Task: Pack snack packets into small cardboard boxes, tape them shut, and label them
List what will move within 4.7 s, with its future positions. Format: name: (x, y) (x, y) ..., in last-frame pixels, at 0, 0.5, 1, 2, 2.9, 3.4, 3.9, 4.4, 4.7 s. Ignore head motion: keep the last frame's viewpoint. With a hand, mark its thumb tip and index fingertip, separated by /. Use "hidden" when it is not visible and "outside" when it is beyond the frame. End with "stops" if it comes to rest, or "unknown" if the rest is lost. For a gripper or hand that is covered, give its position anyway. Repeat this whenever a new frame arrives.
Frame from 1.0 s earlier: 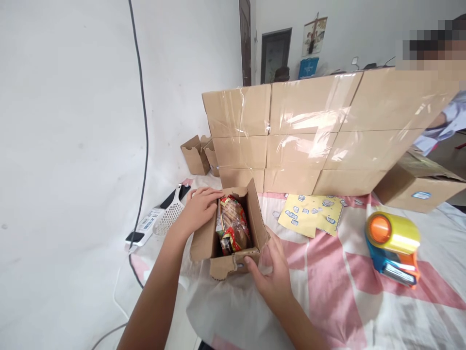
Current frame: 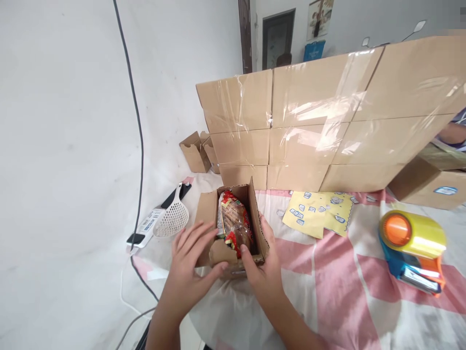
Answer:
small cardboard box of snack packets: (232, 231) (231, 232) (236, 227) (237, 234) (234, 234) (227, 225) (223, 224) (217, 220) (217, 220)
orange and blue tape dispenser with yellow tape: (412, 249) (412, 249) (412, 249) (412, 249) (412, 249) (412, 249) (406, 247) (369, 212) (350, 184)
left hand: (223, 266)/(220, 235) (214, 243)/(197, 216) (236, 245)/(246, 217) (248, 257)/(246, 226) (225, 254)/(238, 231) (237, 229)/(229, 212) (230, 224)/(227, 210) (306, 228)/(303, 210) (350, 194)/(352, 207)
right hand: (246, 245)/(260, 217) (249, 254)/(238, 229) (248, 258)/(237, 231) (249, 217)/(238, 204) (258, 203)/(257, 210) outside/(450, 247) (400, 233)/(390, 228) (391, 192)/(363, 193) (364, 164)/(359, 183)

